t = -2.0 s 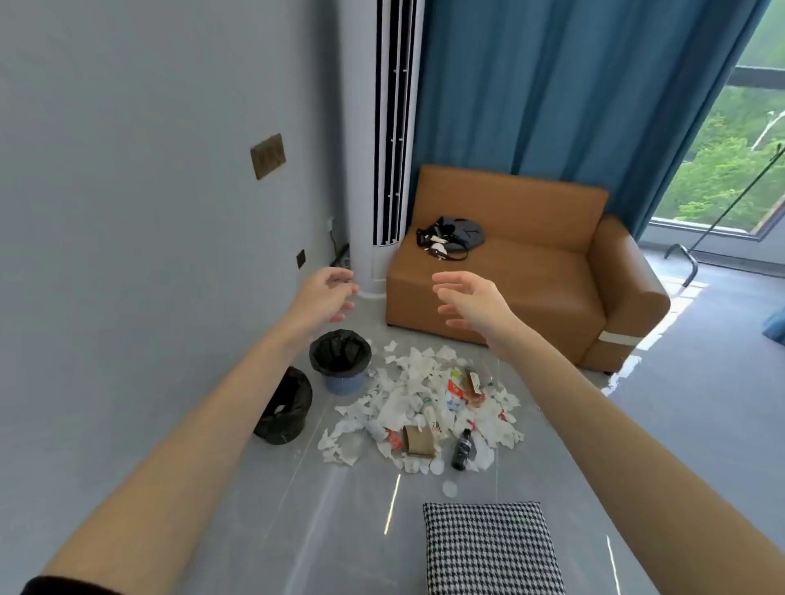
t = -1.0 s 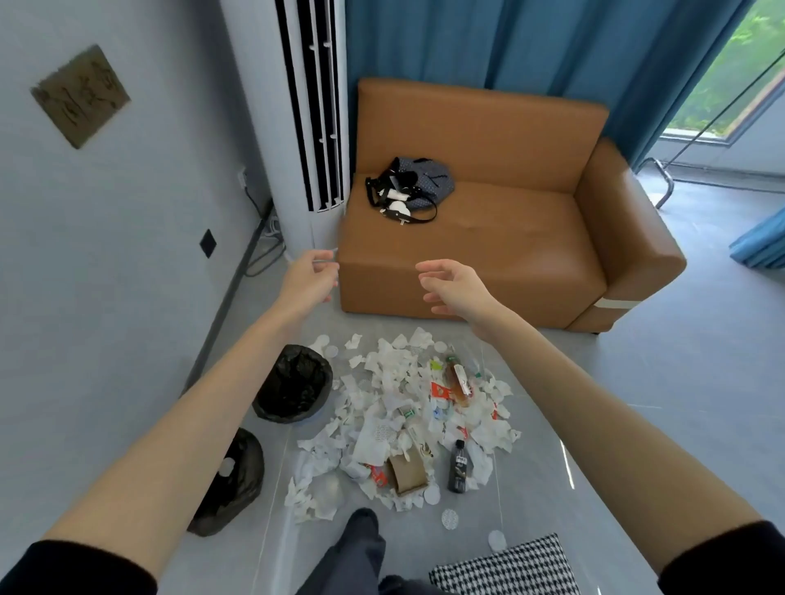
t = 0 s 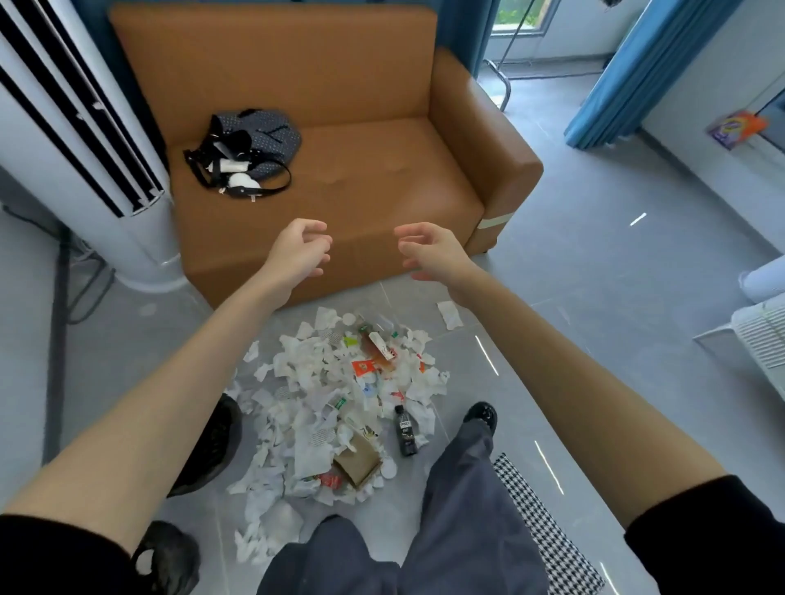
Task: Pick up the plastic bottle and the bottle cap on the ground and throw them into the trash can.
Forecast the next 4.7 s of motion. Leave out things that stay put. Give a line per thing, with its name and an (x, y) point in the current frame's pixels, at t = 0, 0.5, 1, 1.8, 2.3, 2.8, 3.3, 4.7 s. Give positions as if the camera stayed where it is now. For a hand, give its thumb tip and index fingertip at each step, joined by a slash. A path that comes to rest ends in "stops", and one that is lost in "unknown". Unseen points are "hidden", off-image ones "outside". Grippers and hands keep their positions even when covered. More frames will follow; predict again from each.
white round cap: (456, 476) (456, 476) (456, 476) (456, 476) (456, 476) (456, 476) (457, 478) (302, 445)
white round cap: (457, 480) (457, 480) (457, 480) (457, 480) (457, 480) (457, 480) (468, 440) (323, 432)
left hand: (320, 238)/(324, 225) (342, 276)/(336, 270) (345, 377)/(341, 372) (336, 393)/(336, 388) (353, 407)/(348, 400) (423, 431)/(423, 428) (457, 475)/(447, 454) (294, 444)/(292, 442)
right hand: (404, 244)/(395, 234) (406, 254)/(393, 253) (387, 344)/(379, 345) (356, 387)/(350, 385) (381, 396)/(375, 397) (441, 426)/(441, 426) (470, 440)/(458, 428) (310, 422)/(304, 418)

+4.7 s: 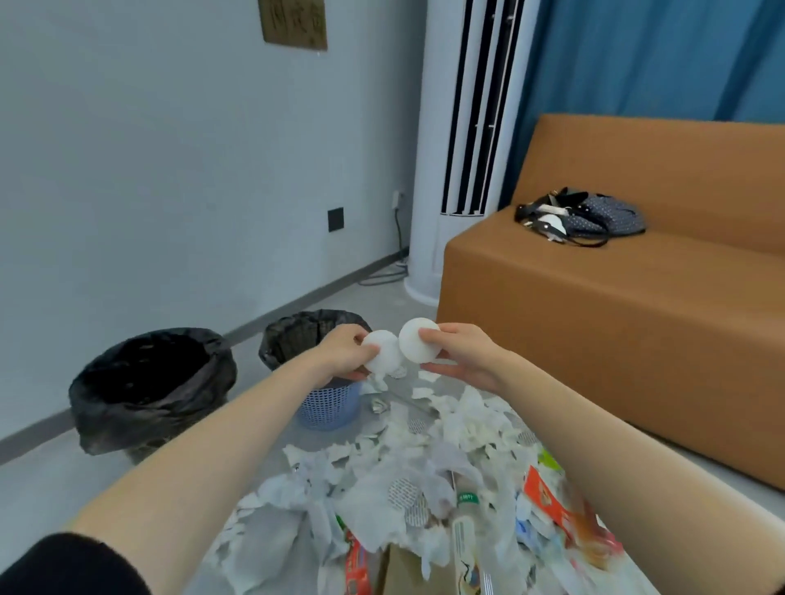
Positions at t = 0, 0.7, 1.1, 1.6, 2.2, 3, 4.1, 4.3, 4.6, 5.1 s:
white round cap: (381, 352) (356, 348) hidden hidden hidden hidden hidden hidden hidden hidden
white round cap: (420, 340) (373, 349) hidden hidden hidden hidden hidden hidden hidden hidden
blue mesh trash can: (316, 366) (316, 366) (320, 364) (335, 370) (335, 370) (335, 370) (335, 370) (335, 370) (335, 370) (341, 379)
white tissue with round foil seals: (390, 503) (390, 503) (390, 503) (390, 503) (397, 504) (411, 384) (374, 371) (363, 352) hidden hidden
clear plastic pouch with tissue scrap: hidden hidden hidden hidden hidden (373, 397) (377, 484) (373, 497) (360, 460) (361, 377)
left hand: (376, 346)/(376, 346) (324, 375)/(321, 354) (318, 372)/(322, 366) (323, 394)/(323, 369) (355, 485)/(356, 457) (343, 491)/(355, 490) (355, 515)/(368, 468) (340, 494)/(354, 483) (338, 455)/(348, 454) (337, 369)/(343, 360)
right hand: (418, 334)/(416, 337) (370, 345)/(373, 344) (345, 340)/(357, 328) (364, 421)/(361, 419) (404, 483)/(397, 477) (405, 385)/(408, 387) (366, 381)/(369, 368) (355, 355)/(362, 337) (365, 373)/(351, 360) (384, 397)/(378, 396)

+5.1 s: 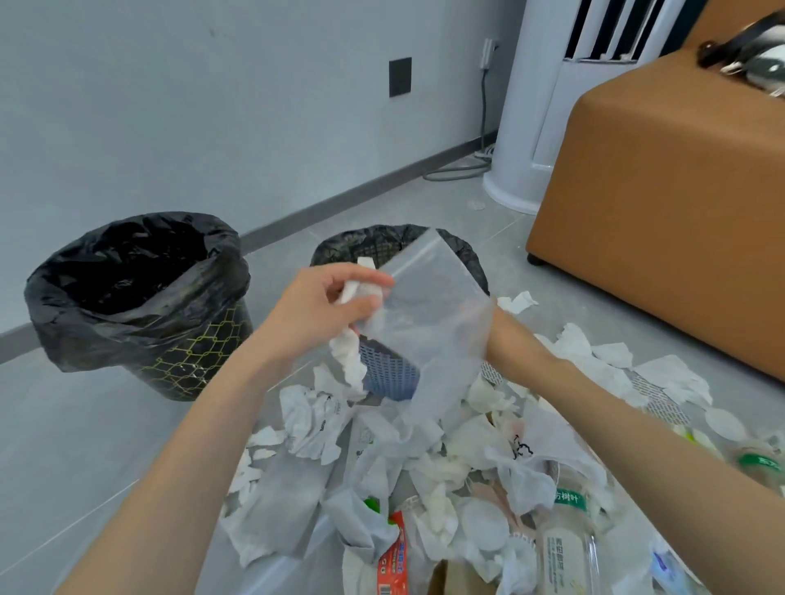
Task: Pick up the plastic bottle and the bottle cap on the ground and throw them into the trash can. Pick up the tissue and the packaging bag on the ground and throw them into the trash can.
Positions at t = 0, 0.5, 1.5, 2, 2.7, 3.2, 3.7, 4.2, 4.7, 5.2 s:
blue mesh trash can: (392, 307) (425, 337) (451, 332) stops
black gold-patterned trash can: (145, 303) (145, 303) (145, 303) (145, 303) (145, 303) (140, 312) (219, 310) (271, 323) (269, 323) (269, 315)
empty clear bottle with crane label: (569, 546) (569, 546) outside (611, 571) (358, 331) (309, 292) (325, 238) (328, 246) (261, 296) (261, 296)
clear plastic pouch with tissue scrap: (427, 313) (440, 309) (456, 333) stops
left hand: (385, 295)/(397, 281) (408, 311)/(407, 284) (502, 563)/(496, 487) (466, 481)/(454, 503) (222, 330)/(205, 296) (140, 318)/(156, 301) (206, 337)/(223, 322) (240, 350)/(258, 335) (240, 356)/(253, 326) (383, 440)/(403, 410)
right hand: (459, 342)/(449, 339) (475, 385)/(457, 372) (537, 540)/(579, 497) (547, 498)/(534, 468) (363, 268)/(371, 275) (315, 271)/(318, 277) (313, 230)/(369, 227) (298, 243)/(350, 211) (331, 273)/(339, 246) (434, 444)/(425, 428)

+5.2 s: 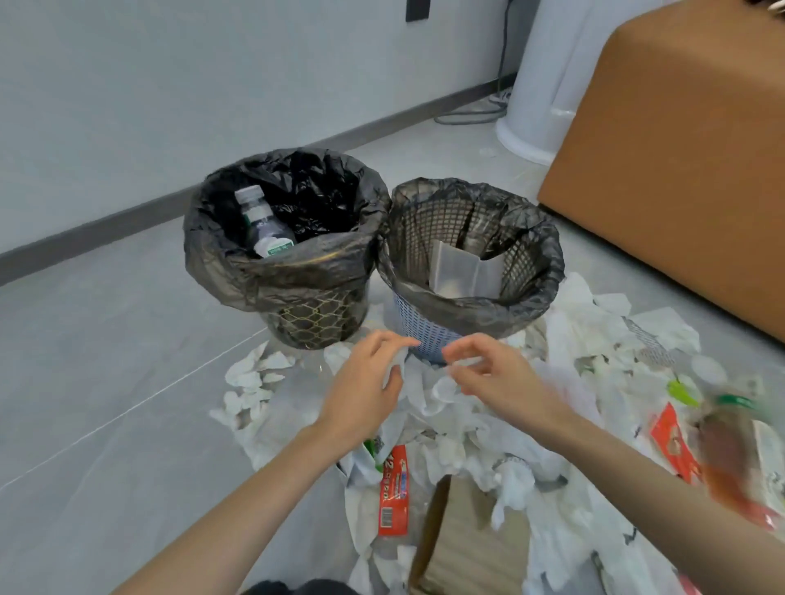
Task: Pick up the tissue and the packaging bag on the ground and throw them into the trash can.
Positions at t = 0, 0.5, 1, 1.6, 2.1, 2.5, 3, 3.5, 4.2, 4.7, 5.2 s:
white handled bag with green print: (374, 442) (374, 442) (408, 419) (408, 420) (403, 372) (400, 284) (438, 188) (498, 253) stops
crumpled thin white plastic bag: (527, 423) (527, 423) (521, 408) (545, 419) (566, 227) hidden hidden hidden hidden hidden hidden
wad of white tissues and seals: hidden hidden hidden hidden hidden hidden (484, 448) (484, 448) (490, 459) (466, 471) (491, 416)
left hand: (397, 363)/(417, 337) (442, 456)/(455, 386) (429, 436)/(426, 405) (421, 371)/(437, 353) (405, 298)/(415, 302) (407, 228)/(425, 221) (436, 150)/(431, 128) (461, 239)/(438, 216) (465, 461)/(475, 429) (432, 489)/(448, 436) (435, 440)/(441, 440)
right hand: (448, 366)/(440, 353) (481, 440)/(473, 404) (499, 420)/(495, 375) (548, 402)/(546, 397) (564, 216)/(557, 213) (508, 240)/(528, 205) (517, 283)/(519, 259) (533, 279)/(525, 255) (497, 479)/(492, 433) (482, 480)/(482, 478) (512, 407)/(511, 403)

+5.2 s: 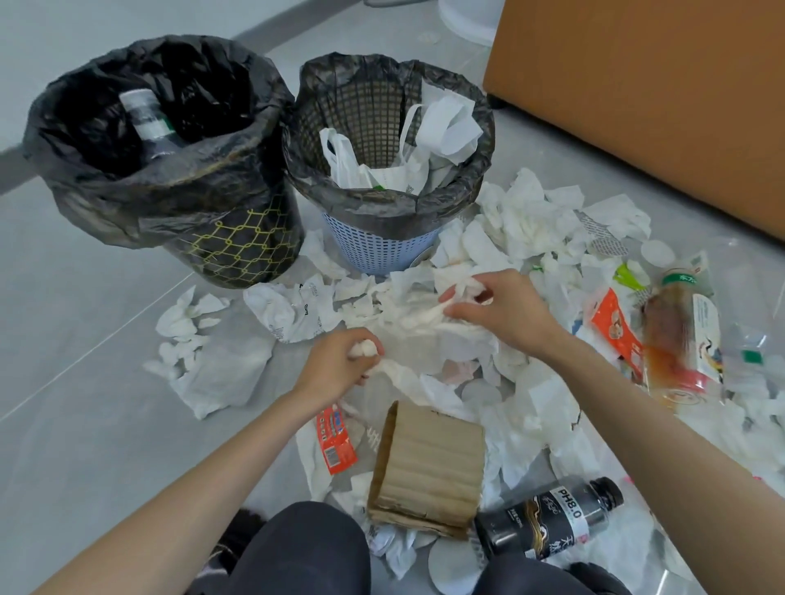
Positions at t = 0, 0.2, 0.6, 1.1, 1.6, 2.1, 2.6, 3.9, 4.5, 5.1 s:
wad of white tissues and seals: (423, 321) (437, 271) (430, 58) (410, 127) (363, 158) (363, 158) (363, 158) (363, 158) hidden hidden
wad of tissues with clear wrapper: hidden hidden hidden hidden hidden (508, 305) (494, 330) (486, 255) (434, 50) (404, 134)
left hand: (376, 355)/(382, 354) (384, 300)/(388, 295) (360, 108)/(359, 81) (372, 151)/(343, 88) (366, 174)/(360, 129) (436, 188)/(448, 139) (440, 329)/(447, 287) (414, 292)/(411, 279) (397, 38)/(386, 21) (362, 124)/(342, 77)
right hand: (445, 310)/(445, 306) (457, 254)/(453, 245) (468, 33)/(469, 10) (423, 121)/(432, 67) (400, 172)/(390, 167) (520, 215)/(502, 197) (529, 384)/(516, 330) (525, 224)/(513, 217) outside (454, 124)/(463, 72)

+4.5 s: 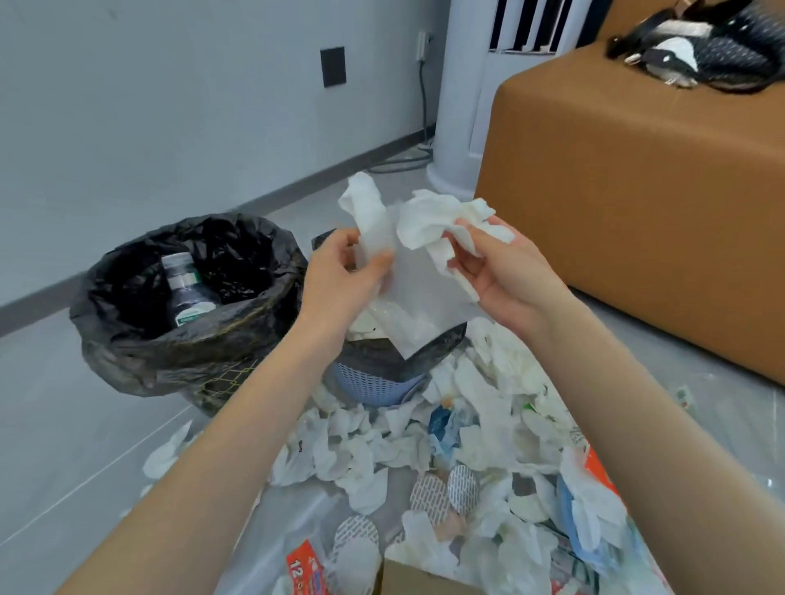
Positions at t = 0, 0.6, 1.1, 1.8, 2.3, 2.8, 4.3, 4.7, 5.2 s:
wad of tissues with clear wrapper: (420, 252) (398, 295) (372, 307) (372, 307) (372, 307) (372, 307) hidden hidden hidden
wad of crumpled white tissues: hidden hidden (493, 520) (493, 520) (448, 469) (469, 395) (364, 314) stops
left hand: (391, 245)/(383, 235) (363, 292)/(347, 255) (446, 401)/(461, 374) (378, 499)/(386, 438) (366, 466)/(378, 455) (408, 383)/(421, 366) (365, 339)/(337, 293) (361, 338)/(343, 291) (409, 393)/(423, 361)
right hand: (456, 222)/(455, 213) (440, 292)/(445, 251) (505, 424)/(495, 408) (494, 548)/(483, 518) (470, 443)/(475, 441) (492, 353)/(479, 359) (376, 342)/(382, 330) (389, 331)/(387, 310) (467, 399)/(455, 386)

